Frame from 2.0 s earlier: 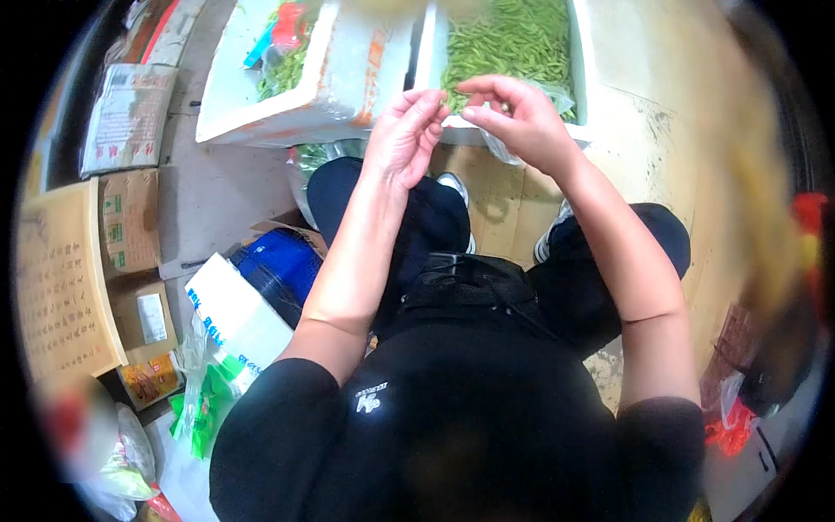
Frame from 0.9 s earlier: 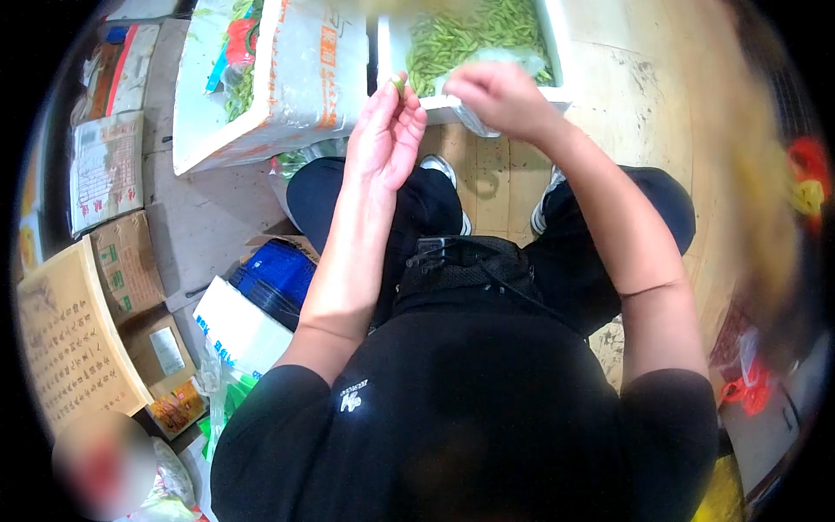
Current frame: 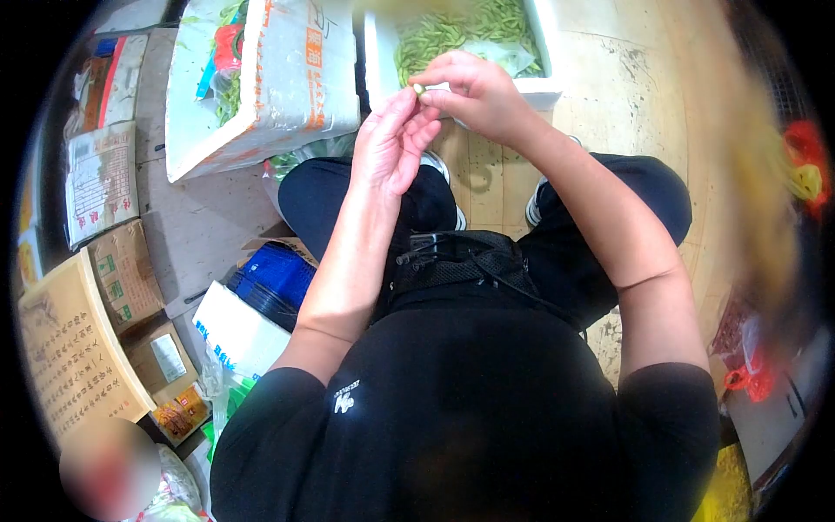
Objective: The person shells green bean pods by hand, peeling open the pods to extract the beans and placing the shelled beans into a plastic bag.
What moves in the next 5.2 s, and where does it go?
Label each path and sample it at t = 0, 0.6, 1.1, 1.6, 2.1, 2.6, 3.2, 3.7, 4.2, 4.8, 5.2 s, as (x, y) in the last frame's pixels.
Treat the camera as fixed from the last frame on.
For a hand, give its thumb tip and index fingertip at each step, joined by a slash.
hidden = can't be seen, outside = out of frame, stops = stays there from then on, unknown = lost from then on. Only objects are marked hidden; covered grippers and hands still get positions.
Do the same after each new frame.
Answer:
green bean pod: (417, 89) (415, 93) (417, 94) (419, 100) (424, 93) (423, 96) (424, 101) (417, 101) (266, 78) hidden hidden
clear plastic bag of shelled beans: (502, 57) (502, 57) (502, 57) (502, 57) (502, 57) (502, 57) (502, 57) (502, 57) (502, 57) (448, 56) (467, 57)
few shelled green beans: hidden hidden hidden hidden hidden hidden hidden hidden (494, 34) (536, 32) (530, 24)
left hand: (404, 93)/(418, 88) (405, 97)/(414, 91) (423, 108)/(422, 96) (423, 111)/(423, 104) (424, 105)/(425, 101) (409, 99)/(418, 102) (417, 105)/(422, 102) (405, 103)/(414, 109) (260, 87)/(264, 84) (439, 106)/(447, 90) (454, 94)/(458, 86)
right hand: (429, 97)/(414, 80) (424, 97)/(409, 86) (427, 96)/(408, 90) (425, 98)/(405, 97) (435, 91)/(411, 90) (431, 105)/(416, 86) (429, 104)/(418, 94) (426, 106)/(410, 93) (501, 36)/(492, 26) (553, 6)/(532, 1) (548, 1)/outside

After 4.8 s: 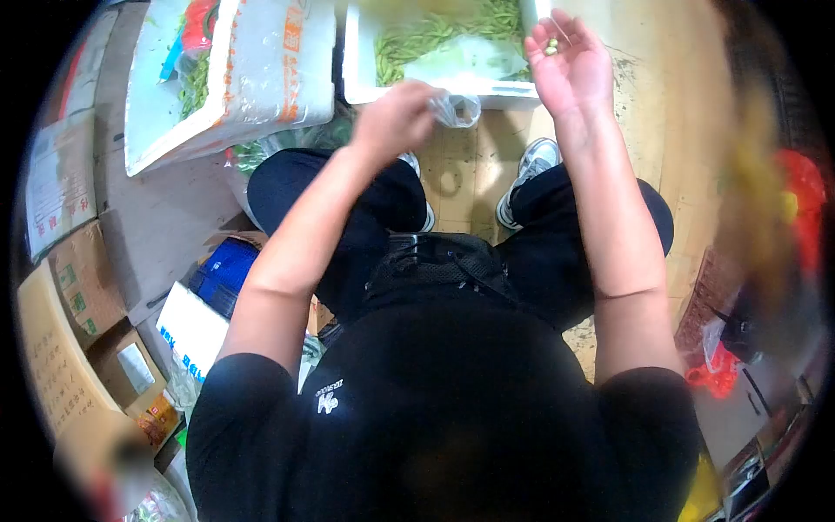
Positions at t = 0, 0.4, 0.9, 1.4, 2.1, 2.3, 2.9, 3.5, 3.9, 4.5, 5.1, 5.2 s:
clear plastic bag of shelled beans: (459, 64) (463, 57) (431, 34) (380, 35) (384, 37) (389, 32) (394, 37) (396, 29) (389, 32) stops
green bean pod: hidden hidden hidden hidden hidden hidden hidden hidden (459, 14) (426, 64) (409, 89) (414, 68)
green bean pod: hidden hidden hidden hidden hidden hidden hidden hidden hidden (419, 90) (402, 43) (399, 36)
few shelled green beans: (552, 47) (545, 36) (484, 65) hidden hidden hidden hidden hidden hidden hidden hidden hidden
left hand: (432, 110)/(442, 93) (440, 92)/(445, 83) (402, 33)/(413, 35) (347, 5)/(366, 6) (327, 26)/(332, 25) (327, 21)/(331, 20) (331, 20)/(336, 18) (333, 10)/(316, 8) (407, 21)/(425, 29) (399, 53)/(414, 45) (420, 99)/(420, 95) (426, 80)/(426, 84)
right hand: (576, 24)/(555, 14) (569, 15)/(551, 6) (488, 41)/(476, 44) (468, 57)/(479, 50) (422, 20)/(429, 23) (476, 69)/(472, 69) (451, 79)/(447, 77) (465, 70)/(454, 68) (456, 21)/(453, 10) (441, 72)/(439, 54) (428, 103)/(436, 100) (432, 86)/(442, 83)

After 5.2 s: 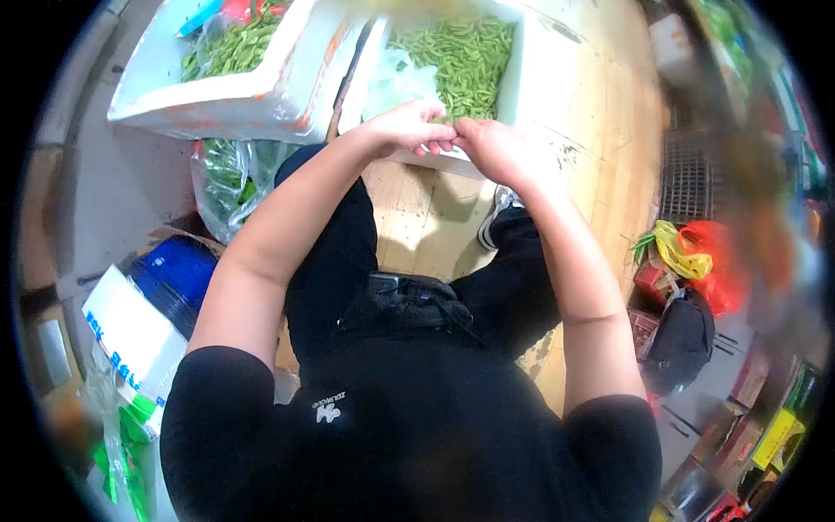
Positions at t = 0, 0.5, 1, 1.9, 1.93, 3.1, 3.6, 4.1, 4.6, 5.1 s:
green bean pod: (449, 121) (471, 76) (464, 75) (458, 77) (459, 77) (468, 73) (476, 85) (451, 82) (459, 84) (470, 81)
green bean pod: (447, 92) (444, 62) (442, 60) hidden hidden (454, 93) (454, 104) (453, 66) (451, 67) (449, 71)
left hand: (456, 134)/(450, 137) (467, 67)/(465, 72) (461, 67)/(471, 64) (470, 86)/(471, 81) (469, 85)/(470, 81) (465, 77)/(467, 82) (473, 92)/(471, 95) (449, 59)/(453, 67) (452, 61)/(457, 66) (466, 80)/(471, 76)
right hand: (461, 140)/(465, 140) (479, 76)/(480, 77) (498, 53)/(488, 50) (476, 73)/(469, 69) (476, 73)/(469, 69) (478, 78)/(475, 69) (486, 75)/(483, 74) (471, 81)/(470, 75) (463, 90)/(466, 81) (479, 88)/(476, 74)

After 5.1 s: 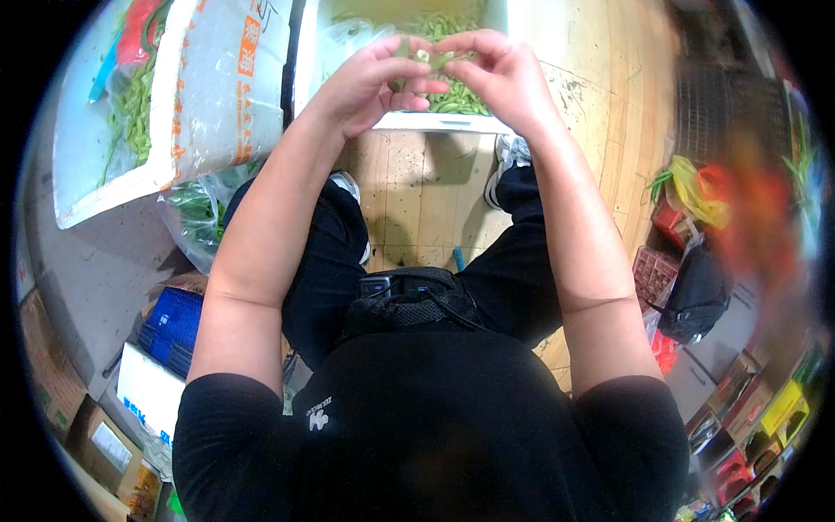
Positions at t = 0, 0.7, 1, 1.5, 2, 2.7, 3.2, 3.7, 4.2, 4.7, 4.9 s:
green bean pod: (402, 52) (398, 50) (392, 42) (388, 40) (400, 44) (403, 58) (403, 62) (412, 69) stops
left hand: (428, 62)/(436, 50) (430, 59)/(434, 48) (416, 49)/(429, 43) (406, 36)/(421, 28) (420, 46)/(432, 42) (435, 66)/(437, 56) (436, 69)/(436, 61) stops
right hand: (450, 68)/(443, 48) (461, 44)/(453, 46) (460, 44)/(447, 49) (451, 57)/(442, 60) (448, 47)/(440, 39) (447, 55)/(440, 47) (450, 56)/(445, 53) (456, 57)/(462, 60) (455, 58)/(455, 56) (450, 60)/(449, 51) (449, 62)/(448, 53)

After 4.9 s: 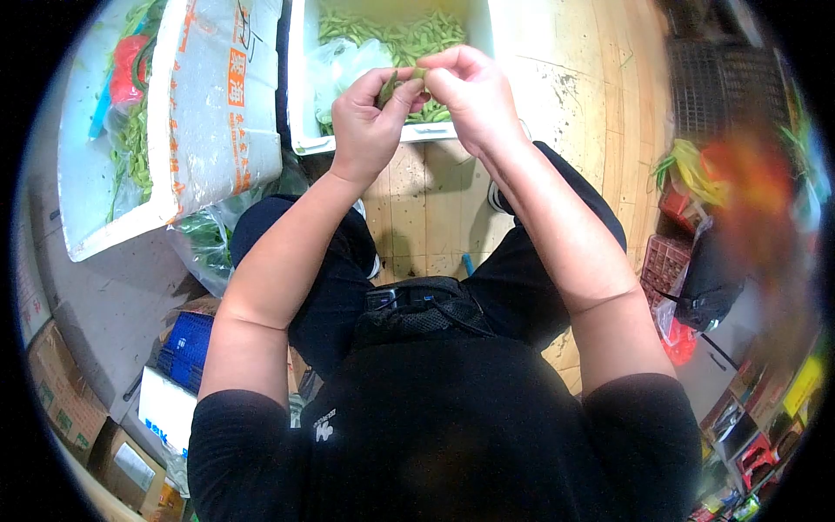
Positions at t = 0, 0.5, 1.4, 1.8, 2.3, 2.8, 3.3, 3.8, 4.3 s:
green bean pod: (419, 74) (415, 72) (413, 74) (397, 68) (80, 147) (89, 167) hidden hidden hidden
green bean pod: (388, 89) (377, 76) (377, 79) (356, 70) (85, 174) (81, 166) (74, 154) (397, 111) (407, 119)
few shelled green beans: hidden hidden hidden (446, 52) (457, 83) (471, 85) (472, 82) hidden hidden
left hand: (416, 84)/(417, 76) (395, 68)/(410, 67) (394, 72)/(404, 68) (382, 65)/(389, 64) (66, 166)/(74, 143) (96, 164)/(98, 144) (86, 142)/(101, 104) (390, 87)/(402, 62) (406, 122)/(405, 143)
right hand: (424, 75)/(423, 65) (434, 67)/(422, 56) (415, 83)/(419, 70) (454, 41)/(443, 35) (450, 48)/(434, 38) (466, 47)/(444, 35) (474, 49)/(446, 43) (405, 125)/(408, 115) (420, 135)/(427, 126)

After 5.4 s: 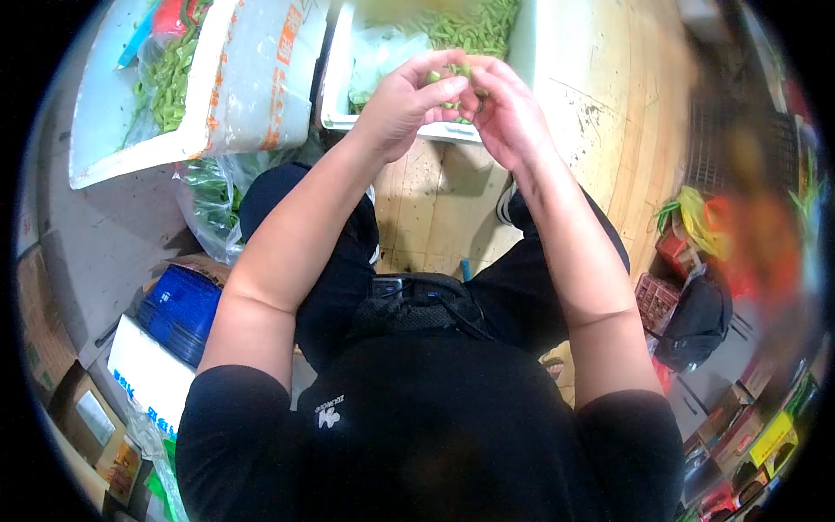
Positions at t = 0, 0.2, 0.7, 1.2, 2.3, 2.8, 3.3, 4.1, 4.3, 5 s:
green bean pod: (459, 72) (463, 74) (459, 79) (461, 82) (470, 77) (469, 80) (470, 82) (463, 79) (465, 81) (471, 89)
left hand: (458, 78)/(465, 60) (460, 86)/(460, 70) (465, 90)/(459, 80) (463, 95)/(462, 89) (463, 84)/(469, 83) (457, 77)/(463, 81) (459, 77)/(464, 79) (457, 82)/(465, 76) (461, 85)/(469, 80) (463, 86)/(470, 80)
right hand: (479, 67)/(460, 66) (473, 74)/(463, 70) (465, 81)/(462, 78) (472, 80)/(463, 77) (481, 78)/(469, 74) (482, 75)/(474, 71) (483, 76)/(474, 78) (479, 83)/(473, 74) (480, 85)/(471, 78) (479, 86)/(468, 80)

